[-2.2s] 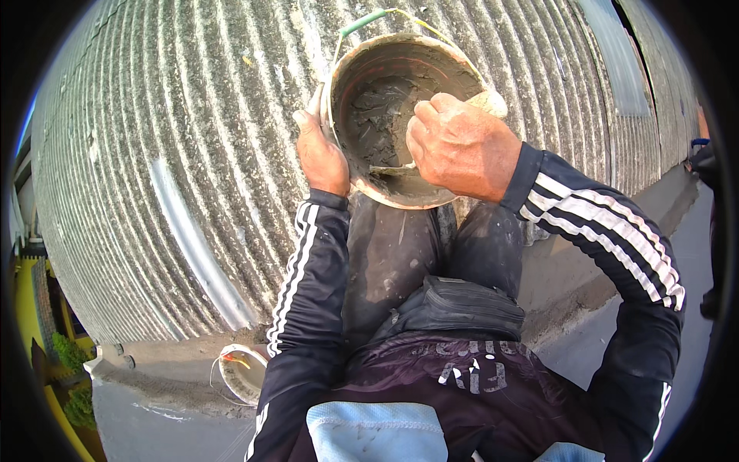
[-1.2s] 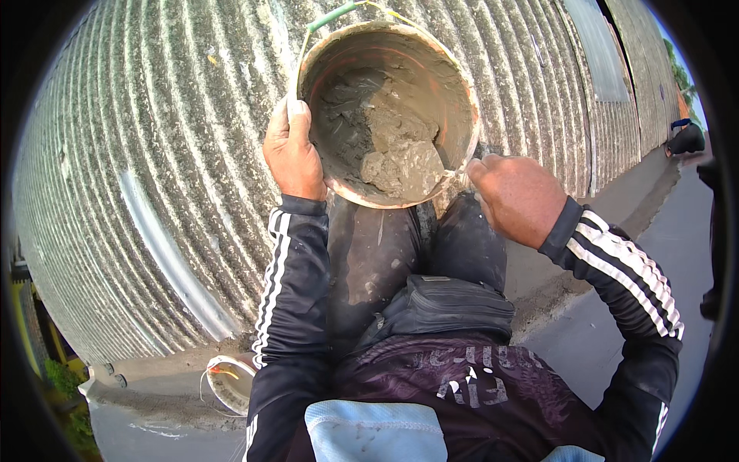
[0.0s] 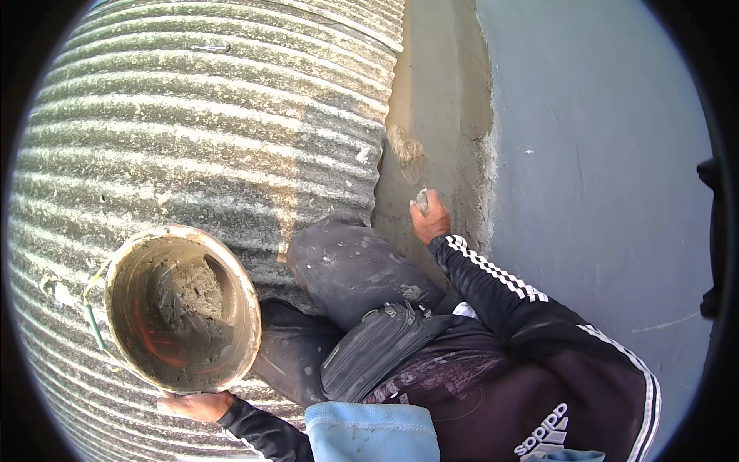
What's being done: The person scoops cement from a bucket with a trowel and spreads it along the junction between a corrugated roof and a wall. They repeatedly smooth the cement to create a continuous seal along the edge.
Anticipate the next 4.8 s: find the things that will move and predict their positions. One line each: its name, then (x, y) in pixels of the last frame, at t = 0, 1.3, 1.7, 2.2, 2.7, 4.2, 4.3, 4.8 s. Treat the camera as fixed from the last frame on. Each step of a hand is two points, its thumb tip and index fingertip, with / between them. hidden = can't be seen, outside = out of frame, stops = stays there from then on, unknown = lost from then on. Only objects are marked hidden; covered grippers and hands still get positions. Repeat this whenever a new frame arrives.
cement bucket with green handle grip: (182, 310) (175, 319) (173, 323) stops
trowel with wooden handle: (419, 182) (449, 193) (463, 176) (461, 164) (462, 172) (442, 180) (445, 186) (463, 172)
left hand: (161, 396)/(159, 379) (163, 390)/(157, 384) (164, 388)/(155, 393) (165, 386)/(157, 390) (165, 387)/(154, 396) stops
right hand: (412, 204)/(423, 197) (437, 196)/(440, 198) (447, 176)/(448, 181) (444, 165)/(445, 170) (454, 170)/(450, 176) (429, 184)/(430, 185) (432, 190)/(438, 189) (448, 177)/(459, 176)

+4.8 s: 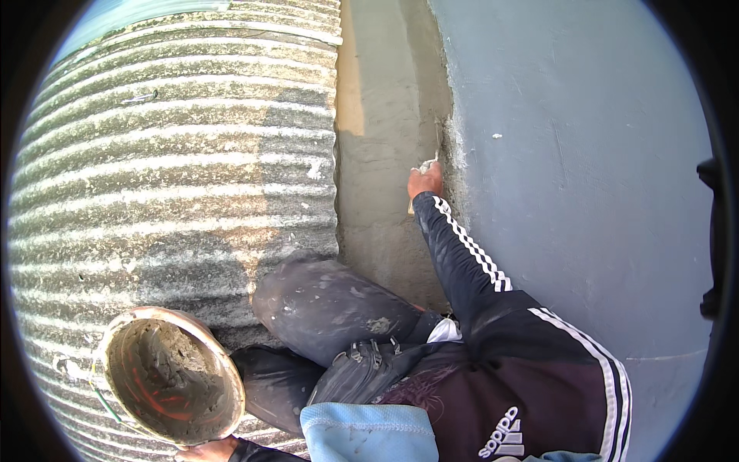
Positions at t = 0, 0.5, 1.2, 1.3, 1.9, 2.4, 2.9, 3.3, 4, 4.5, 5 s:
cement bucket with green handle grip: (171, 375) (171, 375) (172, 377) (172, 376) (171, 377) (172, 378) (174, 373) (177, 366) (176, 377) (176, 385) (187, 391)
trowel with wooden handle: (431, 162) (433, 181) (408, 158) (422, 143) (415, 152) (425, 141) (429, 191) (425, 227) (388, 171) (394, 186) (414, 172)
left hand: (181, 435)/(174, 444) (182, 433)/(175, 443) (180, 436)/(174, 446) (180, 437)/(174, 445) (182, 438)/(173, 445) (183, 438)/(177, 447) (182, 441)/(176, 446) (183, 442)/(177, 438) (181, 446)/(177, 444) (181, 445)/(173, 456) (186, 447)/(178, 459)
right hand: (415, 170)/(427, 167) (416, 178)/(425, 181) (396, 168)/(399, 166) (398, 150)/(402, 152) (401, 160)/(407, 160) (403, 147)/(412, 149) (410, 195)/(417, 197) (415, 225)/(413, 230) (389, 174)/(393, 187) (393, 190)/(396, 204) (411, 174)/(410, 184)

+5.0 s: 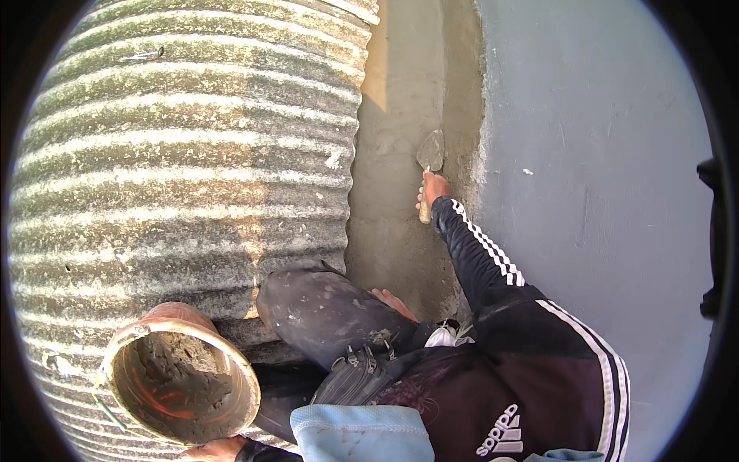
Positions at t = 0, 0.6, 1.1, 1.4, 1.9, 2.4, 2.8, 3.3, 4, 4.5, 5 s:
cement bucket with green handle grip: (181, 377) (178, 359) (180, 383) (179, 369) (179, 385) (177, 359) stops
trowel with wooden handle: (427, 171) (374, 200) (226, 393) (213, 384) (214, 391) (384, 218) (430, 218) (446, 218) (450, 187) (445, 187) (434, 173)
left hand: (186, 437)/(176, 448) (180, 436)/(167, 418) (184, 431)/(170, 412) (185, 421)/(170, 405) (187, 447)/(164, 409) (179, 445)/(163, 409) (180, 440)/(164, 418) (178, 440)/(165, 414) (179, 443)/(165, 414) stops
right hand: (424, 173)/(421, 182) (380, 211)/(377, 217) (229, 383)/(215, 381) (216, 375)/(212, 366) (228, 387)/(218, 378) (373, 235)/(387, 226) (415, 222)/(417, 224) (428, 215)/(426, 221) (441, 186)/(438, 191) (432, 189)/(430, 193) (424, 174)/(424, 176)

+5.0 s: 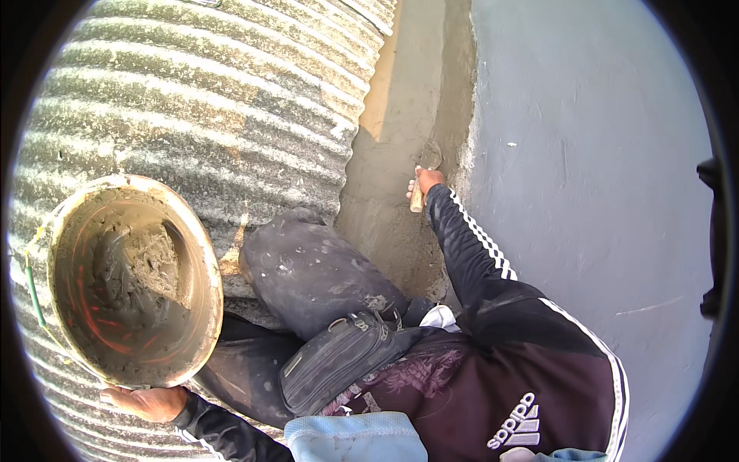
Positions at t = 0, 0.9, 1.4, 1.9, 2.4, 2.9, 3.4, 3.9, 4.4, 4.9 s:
cement bucket with green handle grip: (135, 281) (129, 286) (130, 286) (137, 278) (126, 299) (125, 299) (127, 296) (127, 294) (132, 276) (132, 277)
trowel with wooden handle: (425, 170) (389, 187) (371, 181) (353, 102) (144, 291) (161, 317) (181, 242) (175, 298) (338, 160) (433, 205)
left hand: (104, 396)/(102, 358) (107, 389)/(99, 366) (104, 394)/(99, 359) (123, 377)/(107, 364) (109, 380)/(101, 346) (109, 389)/(92, 349) (107, 377)/(94, 348) (107, 366)/(98, 347) (104, 370)/(101, 357) (120, 365)/(100, 362)
right hand: (416, 169)/(415, 173) (387, 187)/(385, 195) (371, 183)/(370, 194) (363, 129)/(356, 129) (147, 265)/(147, 253) (174, 298)/(176, 288) (212, 208)/(190, 200) (178, 263)/(172, 260) (332, 182)/(344, 176) (417, 204)/(418, 209)

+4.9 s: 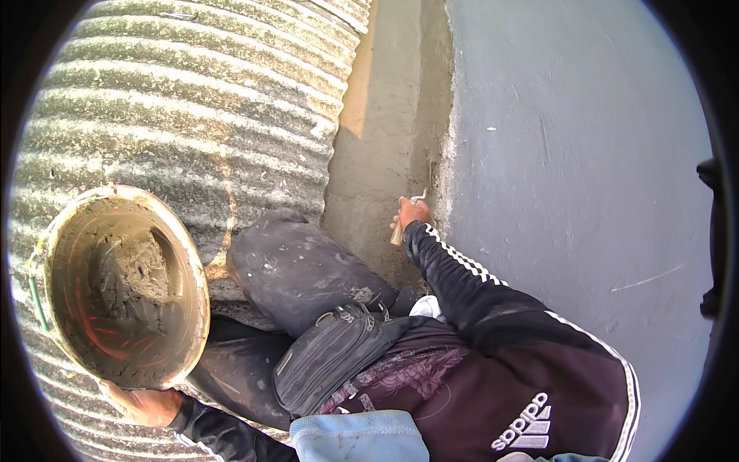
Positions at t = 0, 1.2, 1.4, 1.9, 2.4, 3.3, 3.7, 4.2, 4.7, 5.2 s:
trowel with wooden handle: (419, 198) (419, 212) (425, 188) (419, 179) (418, 180) (416, 190) (408, 175) (425, 155) (428, 185) (429, 175)
right hand: (403, 198)/(405, 203) (415, 205)/(412, 212) (416, 188)/(414, 197) (414, 176)/(410, 183) (410, 180)/(408, 185) (402, 188)/(403, 193) (399, 174)/(399, 178) (407, 157)/(409, 158) (415, 184)/(414, 189) (408, 177)/(409, 182)

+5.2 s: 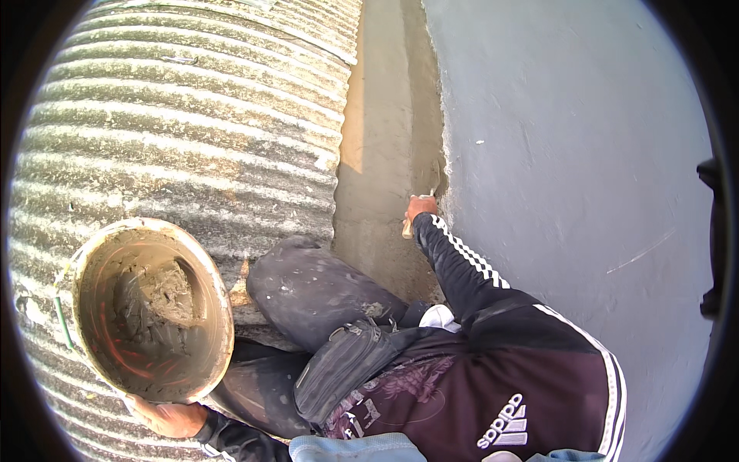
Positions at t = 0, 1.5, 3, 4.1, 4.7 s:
trowel with wooden handle: (430, 194) (175, 322) (418, 228) (417, 229) (432, 226)
left hand: (143, 393)/(124, 387) (130, 387)/(125, 371) (145, 387)/(123, 383) (141, 397)/(125, 387) (145, 396)/(124, 386)
right hand: (410, 198)/(411, 203) (183, 303)/(182, 296) (406, 228)/(403, 234) (408, 229)/(408, 233) (415, 227)/(422, 233)

